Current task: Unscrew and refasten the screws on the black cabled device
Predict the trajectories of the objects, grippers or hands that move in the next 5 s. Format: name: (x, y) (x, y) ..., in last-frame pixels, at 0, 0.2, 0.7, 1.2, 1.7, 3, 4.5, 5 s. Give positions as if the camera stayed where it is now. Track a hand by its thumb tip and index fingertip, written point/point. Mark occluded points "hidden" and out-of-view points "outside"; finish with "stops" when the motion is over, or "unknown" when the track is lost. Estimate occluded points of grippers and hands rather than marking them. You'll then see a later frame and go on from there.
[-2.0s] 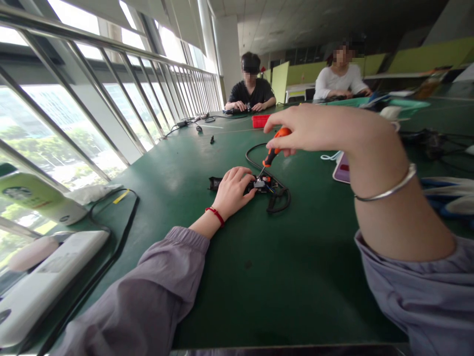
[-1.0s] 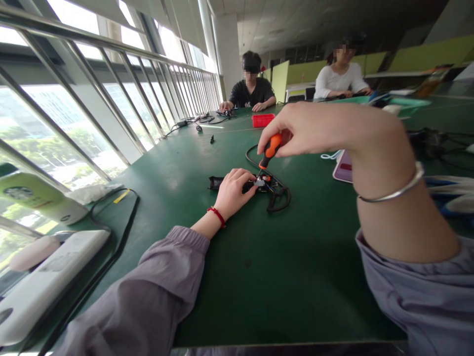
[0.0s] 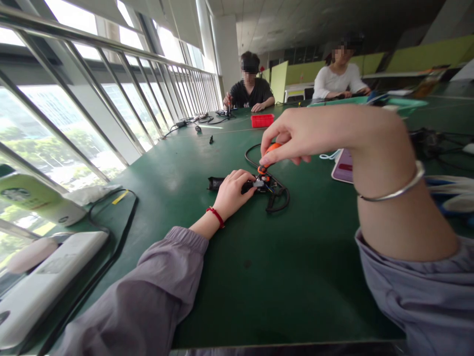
right hand: (264, 163)/(269, 161) (265, 155)/(268, 160) (267, 152)/(260, 139) (262, 154)/(262, 145) (261, 150)/(271, 154) (264, 159)/(254, 144) (263, 155)/(260, 148) (262, 155)/(271, 155)

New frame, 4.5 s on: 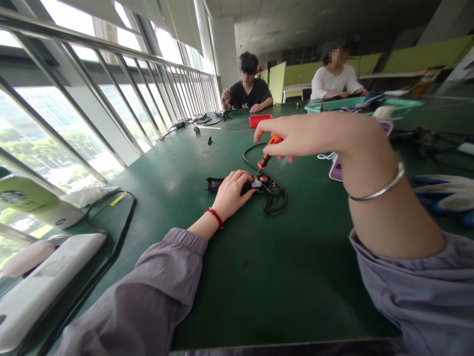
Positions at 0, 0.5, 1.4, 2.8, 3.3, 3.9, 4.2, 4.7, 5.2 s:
orange and black screwdriver: (267, 157) (266, 161) (273, 162) (278, 168) (287, 174) (293, 179) (294, 179) (298, 176) (295, 185)
left hand: (254, 190)/(253, 185) (253, 191)/(253, 185) (253, 189)/(253, 185) (255, 189)/(253, 182) (253, 188)/(249, 189) (253, 186)/(247, 174) stops
right hand: (260, 155)/(257, 148) (259, 156)/(268, 156) (267, 169)/(275, 165) (269, 161)/(283, 155) (299, 158)/(293, 158) (304, 178)/(296, 173) (303, 175)/(299, 174) (299, 178)/(310, 161) (303, 173)/(297, 176)

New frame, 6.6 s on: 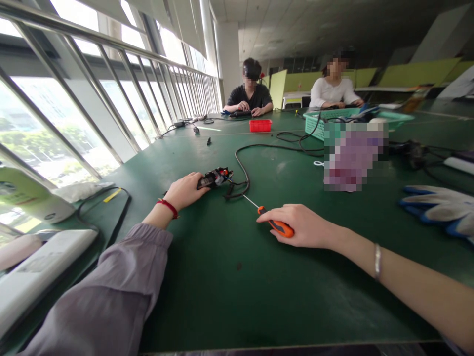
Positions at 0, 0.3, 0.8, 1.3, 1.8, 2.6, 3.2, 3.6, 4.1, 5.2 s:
orange and black screwdriver: (271, 220) (271, 219) (271, 220) (275, 209) (294, 181) (280, 196) (280, 197) (280, 197) (277, 198) (273, 206)
black cabled device: (203, 182) (157, 181) (144, 181) (150, 166) (248, 192) (246, 184) stops
left hand: (209, 188)/(204, 184) (170, 182)/(160, 181) (153, 184)/(142, 176) (157, 169)/(153, 156) (249, 196)/(251, 186) (174, 184)/(181, 181) (199, 196)/(200, 200) (246, 205)/(249, 206) (243, 190)/(247, 191) (251, 197)/(252, 184)
right hand: (275, 234)/(259, 224) (275, 235)/(260, 226) (275, 235)/(259, 226) (274, 221)/(264, 214) (288, 198)/(281, 183) (280, 211)/(270, 195) (280, 211)/(270, 196) (280, 211)/(269, 196) (278, 212)/(268, 201) (274, 220)/(262, 209)

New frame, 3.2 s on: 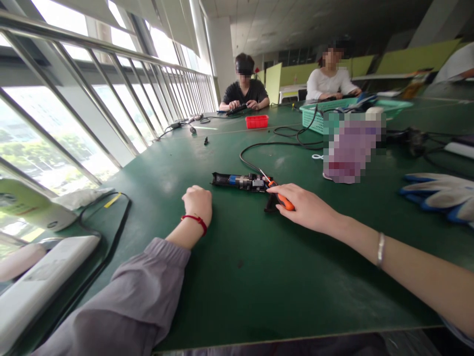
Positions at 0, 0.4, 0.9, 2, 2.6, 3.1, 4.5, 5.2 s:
orange and black screwdriver: (278, 193) (278, 193) (275, 195) (271, 203) (271, 200) (286, 195) (288, 185) (283, 186)
black cabled device: (243, 182) (243, 182) (243, 183) (242, 185) (242, 181) (242, 181) (232, 188) (233, 194)
left hand: (197, 197)/(199, 201) (244, 203)/(248, 203) (240, 189)/(245, 188) (249, 194)/(249, 181) (241, 201)/(244, 188) (242, 200)/(247, 202) (241, 195)/(228, 182) (248, 202)/(237, 190)
right hand: (279, 207)/(268, 193) (279, 207)/(267, 193) (276, 208)/(267, 198) (273, 216)/(260, 206) (273, 212)/(260, 199) (279, 201)/(278, 196) (293, 192)/(295, 180) (290, 194)/(292, 182)

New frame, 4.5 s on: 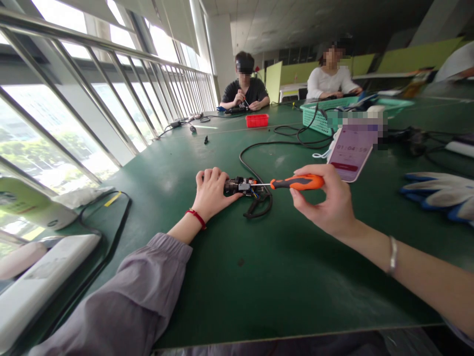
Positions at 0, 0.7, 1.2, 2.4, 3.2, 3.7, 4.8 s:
orange and black screwdriver: (289, 183) (284, 185) (286, 186) (286, 190) (285, 192) (283, 198) (289, 195)
left hand: (241, 194)/(228, 181) (249, 201)/(237, 189) (245, 202)/(238, 188) (246, 195)/(240, 186) (246, 195)/(241, 186) (244, 195)/(241, 185) (244, 194)/(241, 182)
right hand: (294, 191)/(296, 178) (290, 193)/(293, 181) (300, 187)/(297, 172) (294, 196)/(298, 178) (294, 200)/(301, 175) (286, 207)/(291, 184) (289, 196)/(287, 177)

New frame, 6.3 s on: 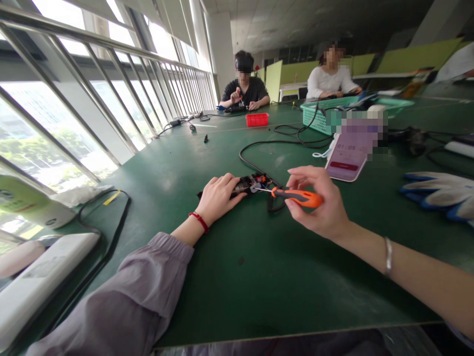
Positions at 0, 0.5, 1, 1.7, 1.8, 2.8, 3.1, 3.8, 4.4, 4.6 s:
orange and black screwdriver: (289, 195) (291, 198) (292, 195) (291, 195) (292, 194) (291, 189) (288, 185) (290, 195) (289, 187) (291, 196)
right hand: (288, 202)/(290, 176) (288, 198)/(292, 174) (289, 194)/(289, 187) (287, 195)/(291, 176) (288, 193)/(290, 188) (292, 198)/(299, 167) (292, 197)/(297, 170) (287, 195)/(286, 189) (291, 197)/(295, 169) (285, 198)/(285, 184)

